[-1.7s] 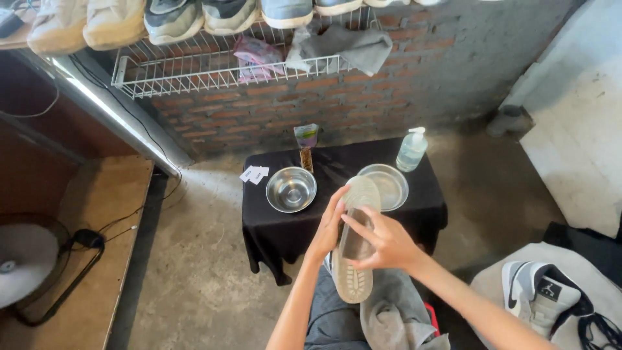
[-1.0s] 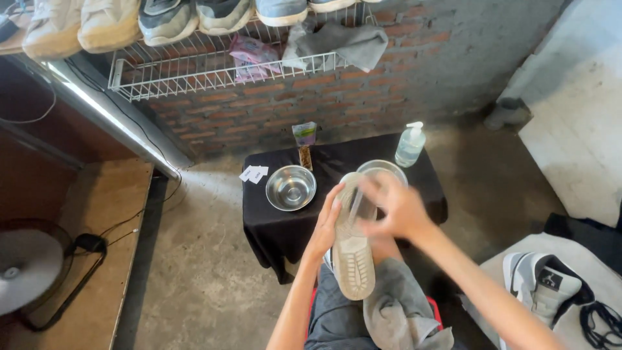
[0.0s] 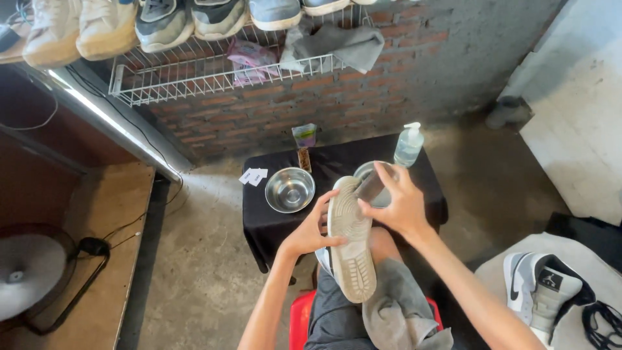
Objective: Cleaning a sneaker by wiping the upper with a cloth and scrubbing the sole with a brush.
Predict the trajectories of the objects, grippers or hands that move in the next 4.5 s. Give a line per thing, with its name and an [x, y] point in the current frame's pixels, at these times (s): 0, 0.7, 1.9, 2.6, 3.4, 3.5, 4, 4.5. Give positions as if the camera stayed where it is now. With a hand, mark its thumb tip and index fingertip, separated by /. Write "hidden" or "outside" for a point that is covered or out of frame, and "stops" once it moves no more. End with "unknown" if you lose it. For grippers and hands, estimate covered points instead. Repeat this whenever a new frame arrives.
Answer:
dark scrubbing brush: [372, 185] [349, 220] [369, 192] [351, 231] [363, 184] [347, 231] [363, 194] [356, 211]
right hand: [359, 203]/[375, 165] [333, 246]/[341, 200] [355, 209]/[365, 165] [345, 260]/[334, 215] [352, 209]/[353, 160] [344, 261]/[329, 218] [350, 218]/[351, 172] [348, 233]/[337, 191]

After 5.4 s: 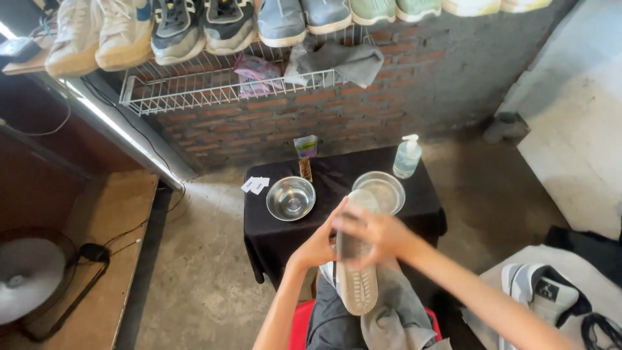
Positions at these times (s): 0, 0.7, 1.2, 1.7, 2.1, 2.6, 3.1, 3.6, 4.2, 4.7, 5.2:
dark scrubbing brush: [350, 239] [363, 188] [357, 209] [365, 205] [365, 207] [364, 210] [380, 187] [363, 221] [374, 216] [374, 237] [403, 191]
left hand: [352, 261]/[344, 195] [357, 261]/[346, 196] [355, 258]/[343, 193] [359, 259]/[348, 194] [356, 259]/[344, 196] [360, 258]/[350, 193] [355, 257]/[343, 194] [355, 256]/[342, 194] [353, 255]/[338, 195] [352, 257]/[339, 196] [342, 257]/[322, 197]
right hand: [347, 260]/[336, 248] [352, 202]/[357, 167] [341, 232]/[347, 189] [348, 214]/[361, 185] [346, 221]/[359, 185] [343, 226]/[359, 188] [364, 195]/[382, 169] [344, 237]/[357, 193] [358, 235]/[367, 194] [362, 262]/[363, 219] [390, 199]/[404, 177]

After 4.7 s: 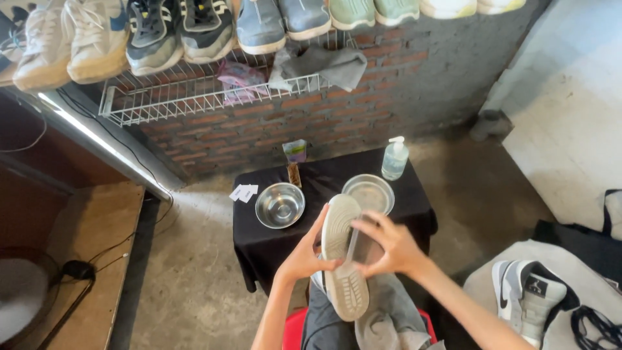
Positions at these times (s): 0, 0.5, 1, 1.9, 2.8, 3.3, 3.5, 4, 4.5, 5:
white and grey sneaker: [343, 258] [335, 257] [331, 249] [335, 249] [338, 251] [342, 256] stops
dark scrubbing brush: [363, 242] [391, 194] [365, 196] [374, 170] [380, 185] [343, 226] [350, 204] [350, 200] [338, 242] [355, 193]
left hand: [342, 264]/[326, 202] [331, 264]/[309, 204] [327, 256]/[303, 200] [332, 257]/[310, 200] [334, 256]/[311, 197] [339, 261]/[326, 204] [344, 260]/[330, 200] stops
right hand: [353, 268]/[352, 224] [378, 203]/[391, 180] [354, 207]/[368, 187] [360, 177]/[376, 159] [369, 190]/[383, 175] [330, 252]/[333, 213] [338, 223]/[343, 186] [339, 221]/[338, 185] [332, 270]/[323, 234] [343, 212]/[349, 178]

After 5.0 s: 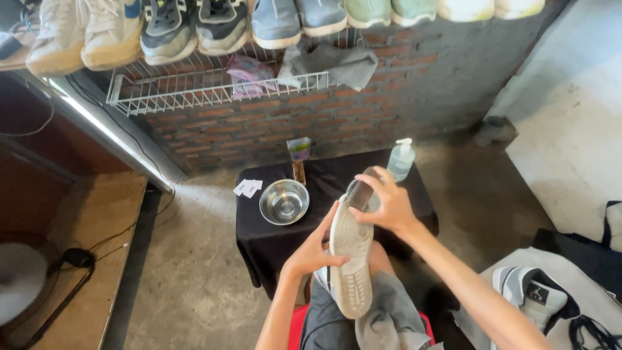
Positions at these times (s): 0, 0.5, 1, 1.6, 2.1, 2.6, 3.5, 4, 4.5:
dark scrubbing brush: [363, 192] [349, 243] [364, 201] [370, 190] [350, 229] [376, 194] [368, 185] [358, 201] [362, 227]
right hand: [350, 211]/[357, 177] [340, 231]/[342, 193] [351, 218]/[358, 181] [356, 203]/[367, 172] [332, 251]/[344, 209] [361, 202]/[375, 178] [356, 192]/[365, 168] [344, 215]/[351, 182] [342, 241]/[356, 204]

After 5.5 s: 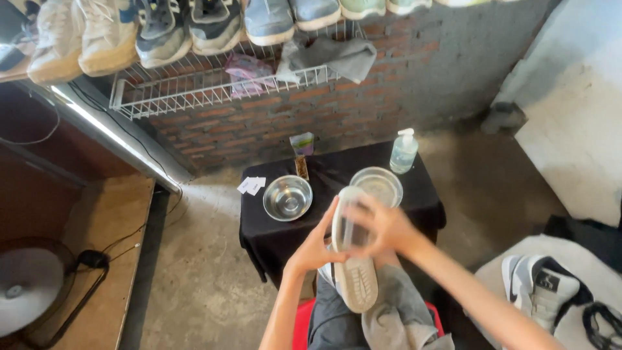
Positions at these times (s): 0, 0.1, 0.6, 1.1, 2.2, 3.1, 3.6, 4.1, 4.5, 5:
dark scrubbing brush: [357, 227] [374, 193] [364, 232] [369, 232] [382, 204] [385, 213] [365, 248] [373, 234] [376, 240] [376, 228]
right hand: [344, 254]/[339, 210] [360, 212]/[369, 172] [348, 250]/[354, 212] [349, 249]/[361, 211] [366, 215]/[386, 185] [369, 223]/[388, 193] [350, 268]/[358, 227] [358, 256]/[362, 215] [377, 260]/[381, 261] [371, 250]/[368, 243]

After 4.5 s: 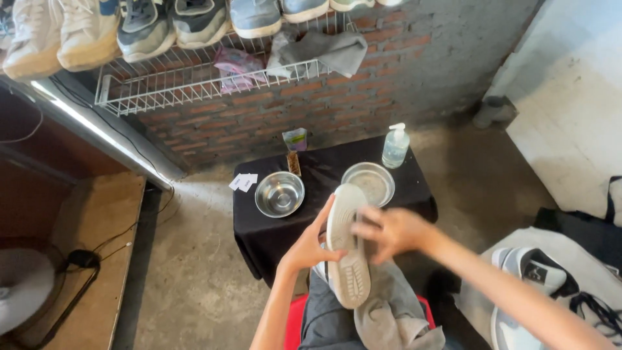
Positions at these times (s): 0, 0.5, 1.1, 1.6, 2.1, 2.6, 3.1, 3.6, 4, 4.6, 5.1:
dark scrubbing brush: [368, 235] [368, 223] [366, 223] [370, 206] [358, 245] [369, 211] [369, 223] [358, 245] [363, 247] [362, 241] [363, 235]
left hand: [347, 257]/[334, 194] [346, 253]/[333, 191] [341, 253]/[327, 191] [342, 252]/[326, 191] [339, 251]/[321, 192] [341, 252]/[323, 192] [341, 251]/[321, 190] [340, 252]/[320, 191] [340, 252]/[321, 193] [337, 250]/[317, 190] [336, 248]/[315, 190]
right hand: [370, 255]/[374, 256] [364, 245]/[360, 238] [357, 253]/[353, 210] [357, 233]/[358, 191] [358, 274]/[343, 239] [356, 235]/[356, 190] [361, 248]/[354, 207] [355, 277]/[344, 234] [361, 275]/[352, 244] [356, 272]/[345, 231] [359, 261]/[347, 231]

